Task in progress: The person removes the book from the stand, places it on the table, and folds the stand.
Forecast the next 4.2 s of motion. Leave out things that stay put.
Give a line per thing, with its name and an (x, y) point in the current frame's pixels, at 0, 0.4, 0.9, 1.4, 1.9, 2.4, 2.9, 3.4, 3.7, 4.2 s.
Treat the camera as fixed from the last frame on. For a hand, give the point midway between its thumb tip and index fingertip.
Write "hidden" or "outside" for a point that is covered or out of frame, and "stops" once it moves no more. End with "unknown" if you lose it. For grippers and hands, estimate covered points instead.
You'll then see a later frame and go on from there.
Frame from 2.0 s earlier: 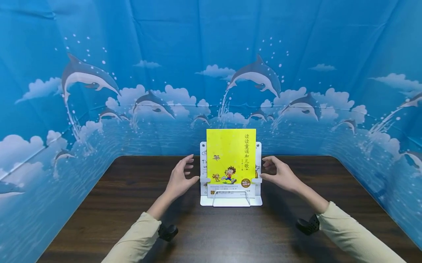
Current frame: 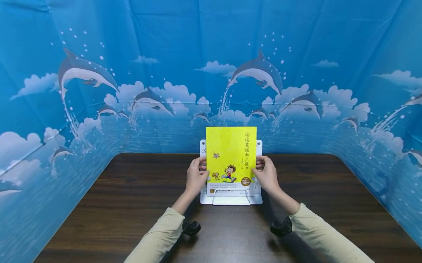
yellow children's book: (231, 161) (231, 161) (230, 161) (231, 161) (232, 159) (232, 152) (234, 144) (239, 141) (249, 145) (266, 156)
left hand: (203, 164) (203, 162) (202, 161) (202, 160) (202, 158) (201, 150) (202, 142) (207, 140) (216, 144) (234, 153)
right hand: (250, 164) (250, 162) (249, 161) (249, 160) (250, 159) (252, 152) (254, 143) (261, 139) (271, 141) (288, 149)

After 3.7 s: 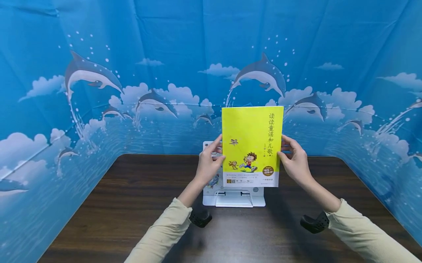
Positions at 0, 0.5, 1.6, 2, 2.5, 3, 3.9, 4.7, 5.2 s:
yellow children's book: (252, 147) (269, 158) (298, 185) (303, 193) (305, 199) (303, 200) stops
left hand: (219, 145) (237, 155) (267, 179) (273, 187) (276, 193) (274, 197) stops
right hand: (274, 143) (292, 151) (317, 177) (320, 185) (323, 190) (318, 193) (316, 194) (316, 194) (314, 191)

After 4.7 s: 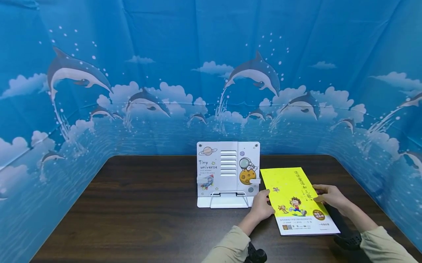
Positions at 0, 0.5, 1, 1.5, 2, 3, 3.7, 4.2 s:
left hand: (270, 202) (270, 200) (271, 195) (244, 188) (211, 176) (193, 171) stops
right hand: (310, 193) (309, 190) (298, 181) (284, 175) (274, 175) (255, 172) stops

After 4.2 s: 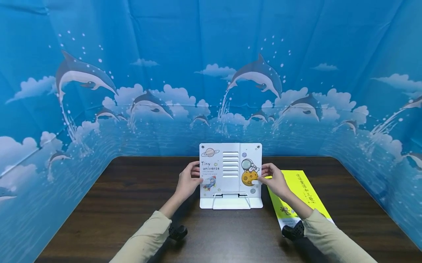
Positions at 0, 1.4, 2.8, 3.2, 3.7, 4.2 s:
left hand: (197, 170) (195, 180) (196, 177) (193, 164) stops
right hand: (255, 173) (251, 169) (252, 166) (251, 173) (236, 196) (221, 209)

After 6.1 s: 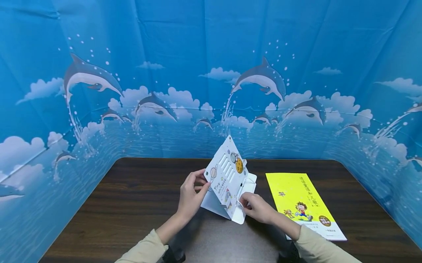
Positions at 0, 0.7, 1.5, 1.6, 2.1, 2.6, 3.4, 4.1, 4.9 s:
left hand: (204, 177) (216, 180) (218, 183) (218, 183) (215, 184) (205, 186) (209, 194) (210, 197) (211, 196)
right hand: (236, 208) (244, 204) (245, 204) (245, 204) (246, 199) (241, 194) (224, 193) (223, 191) (230, 190)

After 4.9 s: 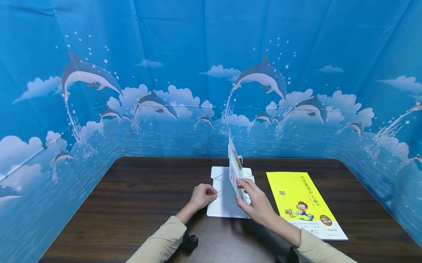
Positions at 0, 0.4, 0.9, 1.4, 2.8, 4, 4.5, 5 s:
white folding book stand: (235, 179) (238, 180) (240, 180) (239, 180) (233, 179) (226, 183) (223, 186) (222, 190)
left hand: (212, 196) (212, 196) (213, 197) (213, 197) (214, 180) (200, 188) (193, 197) (190, 203)
right hand: (231, 189) (235, 188) (240, 188) (239, 188) (229, 191) (226, 197) (230, 204) (232, 206)

